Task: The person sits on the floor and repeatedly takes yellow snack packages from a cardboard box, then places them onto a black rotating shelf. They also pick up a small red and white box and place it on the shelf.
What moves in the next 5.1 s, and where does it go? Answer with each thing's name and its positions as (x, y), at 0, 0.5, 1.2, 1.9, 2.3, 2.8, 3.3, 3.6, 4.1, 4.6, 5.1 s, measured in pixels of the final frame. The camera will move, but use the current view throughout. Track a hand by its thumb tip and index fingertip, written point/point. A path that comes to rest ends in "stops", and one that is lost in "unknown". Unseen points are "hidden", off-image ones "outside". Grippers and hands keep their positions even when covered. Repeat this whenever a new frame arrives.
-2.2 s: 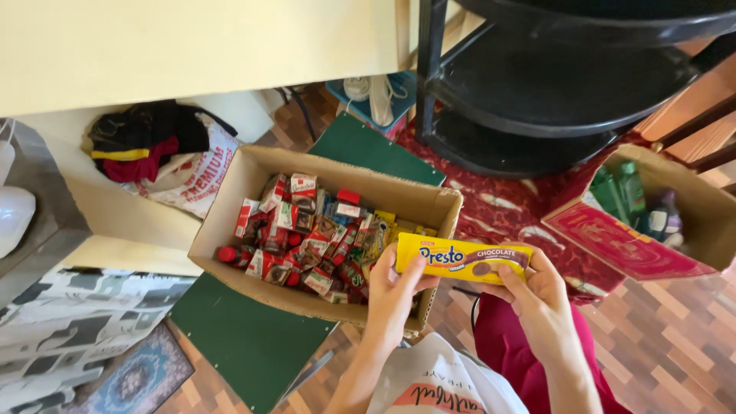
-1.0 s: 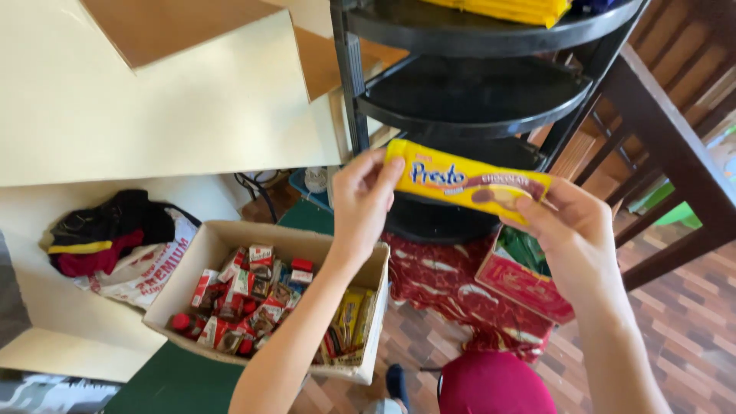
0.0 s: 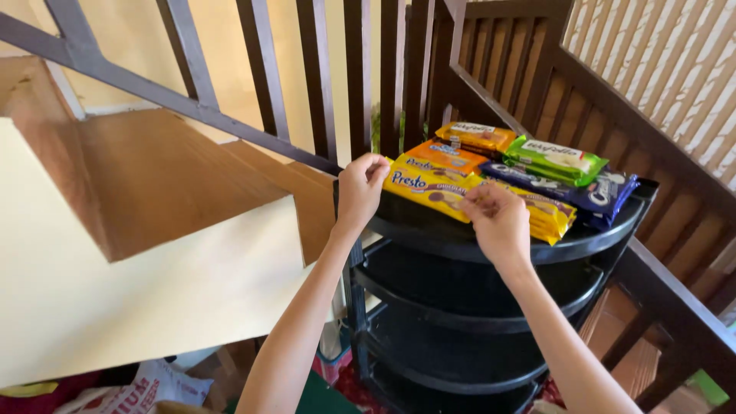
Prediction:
yellow Presto chocolate snack pack: (431, 190) (415, 202) (417, 201) (401, 190) (401, 190) hidden hidden hidden hidden hidden hidden
yellow Presto chocolate snack pack: (534, 205) (534, 205) (534, 205) (509, 201) (514, 200) (423, 196) (424, 198) (424, 197) (394, 183) stops
yellow Presto chocolate snack pack: hidden hidden hidden hidden hidden (524, 211) (524, 211) (524, 211) (497, 196) (501, 189) (462, 185)
left hand: (387, 165)/(386, 165) (384, 183)/(385, 184) (388, 200)/(391, 194) (476, 206)/(489, 188) (475, 191)/(487, 184) (396, 191)/(404, 185) (393, 192)/(405, 186) (394, 193)/(407, 186) (473, 216)/(489, 186) (483, 214)/(491, 179) (459, 180)/(448, 174)
right hand: (464, 201)/(468, 198) (443, 216)/(450, 215) (438, 218)/(446, 219) (529, 224)/(541, 202) (530, 220)/(535, 203) (439, 213)/(438, 199) (437, 218)/(439, 205) (439, 219)/(441, 200) (495, 222)/(516, 198) (512, 210)/(525, 177) (476, 190)/(484, 179)

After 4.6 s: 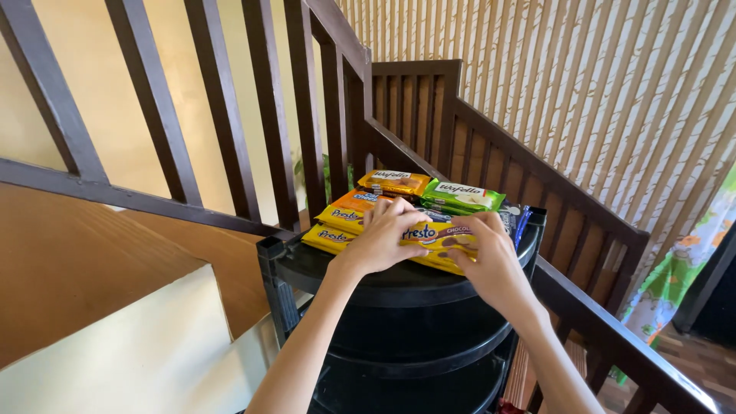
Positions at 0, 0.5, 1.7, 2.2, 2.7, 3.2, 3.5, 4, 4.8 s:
yellow Presto chocolate snack pack: (437, 235) (401, 237) (357, 240) (360, 239) (357, 236) (359, 238) (351, 236) hidden hidden
left hand: (424, 258)/(427, 223) (397, 232)/(386, 225) (354, 226)/(335, 225) (346, 230)/(339, 219) (332, 248)/(340, 227) (334, 249)/(344, 227) (371, 275)/(372, 261) outside outside
right hand: (451, 253)/(457, 219) (415, 239)/(421, 227) (369, 237)/(384, 234) (373, 262)/(382, 241) (374, 261)/(383, 242) (375, 263)/(384, 238) (382, 282)/(385, 267) outside outside

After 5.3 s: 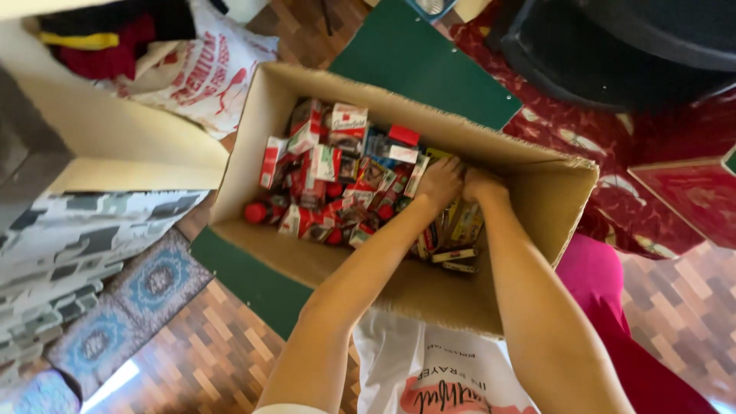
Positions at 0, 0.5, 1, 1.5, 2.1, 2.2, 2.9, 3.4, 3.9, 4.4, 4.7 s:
yellow Presto chocolate snack packs: (462, 216) (459, 221) (464, 212) (473, 202) (512, 347) (519, 355) (593, 332) (599, 340) (603, 358) (616, 377) (595, 381)
left hand: (457, 183)/(458, 171) (448, 190)/(452, 181) (453, 184)/(458, 178) (466, 205)/(464, 167) (507, 333)/(492, 336) (516, 347)/(497, 348) (501, 305)/(509, 315) (552, 328)/(542, 320) (533, 328)/(541, 329) (599, 398)/(590, 373) (594, 396)/(572, 383)
right hand: (471, 193)/(469, 177) (460, 192)/(464, 174) (468, 194)/(471, 186) (467, 210)/(469, 175) (496, 369)/(508, 331) (504, 371)/(512, 337) (677, 361)/(653, 327) (611, 341)/(622, 333) (678, 374)/(662, 352) (683, 372)/(667, 361) (667, 373)/(640, 363)

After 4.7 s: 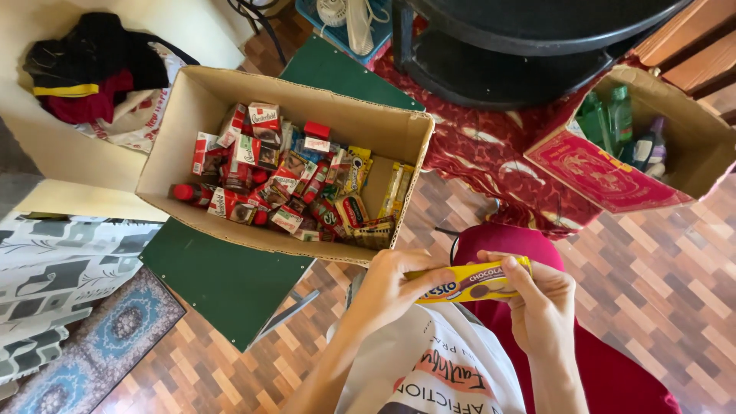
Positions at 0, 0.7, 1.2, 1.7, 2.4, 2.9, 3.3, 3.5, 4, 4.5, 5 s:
yellow Presto chocolate snack packs: (468, 282) (462, 258) (473, 238) (490, 226) (517, 222) (514, 224) (509, 224) (503, 226) (487, 238) (472, 245) (482, 256)
left hand: (450, 277)/(441, 277) (448, 252)/(445, 242) (478, 235)/(468, 230) (494, 215)/(475, 222) (479, 231)/(476, 223) (483, 219)/(478, 215) (461, 201)/(469, 208) (451, 199)/(463, 205) (480, 228)/(485, 221) (476, 240)/(474, 231) (469, 222)/(472, 237)
right hand: (512, 262)/(495, 258) (515, 248)/(497, 242) (503, 241)/(495, 239) (550, 229)/(524, 221) (552, 226)/(547, 213) (501, 233)/(526, 221) (528, 228)/(528, 217) (529, 236)/(527, 225) (494, 252)/(496, 224) (484, 246)/(477, 239) (494, 252)/(484, 251)

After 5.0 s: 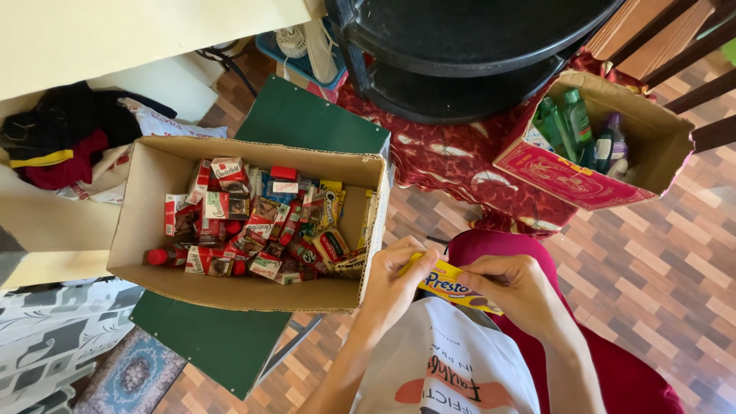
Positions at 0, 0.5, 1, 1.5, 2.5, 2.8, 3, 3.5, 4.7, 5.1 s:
yellow Presto chocolate snack packs: (453, 285) (463, 269) (463, 267) (460, 260) (459, 256) (466, 251) (469, 213) (576, 67) outside outside
left hand: (434, 255)/(440, 268) (397, 232)/(430, 244) (440, 260)/(435, 242) (424, 250)/(422, 234) (443, 258)/(418, 228) (436, 247)/(431, 224) (432, 208)/(428, 190) (465, 54)/(468, 52) outside outside
right hand: (466, 278)/(457, 277) (486, 264)/(483, 242) (497, 255)/(488, 241) (534, 236)/(506, 218) (477, 262)/(488, 240) (496, 256)/(504, 222) (514, 223)/(526, 188) (706, 54)/outside outside outside

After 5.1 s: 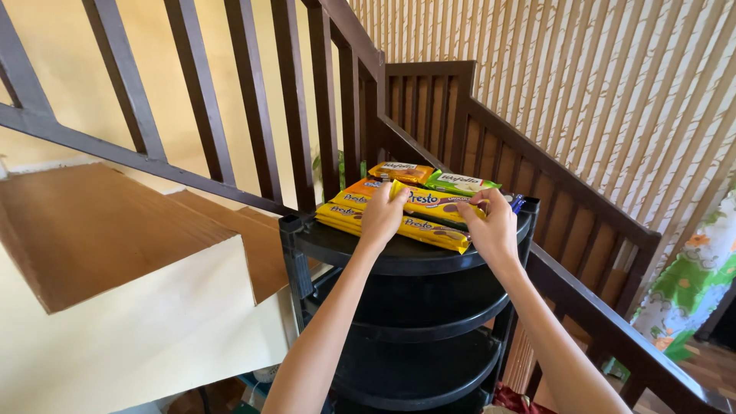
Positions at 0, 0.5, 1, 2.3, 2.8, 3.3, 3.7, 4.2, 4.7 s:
yellow Presto chocolate snack packs: (437, 204) (433, 213) (431, 219) (424, 177) (380, 195) (375, 200) (375, 201) (366, 195) (366, 195)
left hand: (407, 188)/(400, 187) (410, 196)/(398, 193) (409, 205)/(410, 206) (390, 172)/(384, 178) (355, 176)/(350, 184) (350, 186)/(345, 190) (346, 180)/(338, 196) (412, 236)/(421, 219) (420, 232)/(417, 222)
right hand: (462, 204)/(474, 201) (451, 214)/(466, 216) (449, 219)/(465, 223) (466, 171)/(464, 165) (411, 197)/(414, 193) (401, 205)/(404, 205) (403, 201)/(407, 202) (452, 242)/(459, 230) (457, 237)/(467, 235)

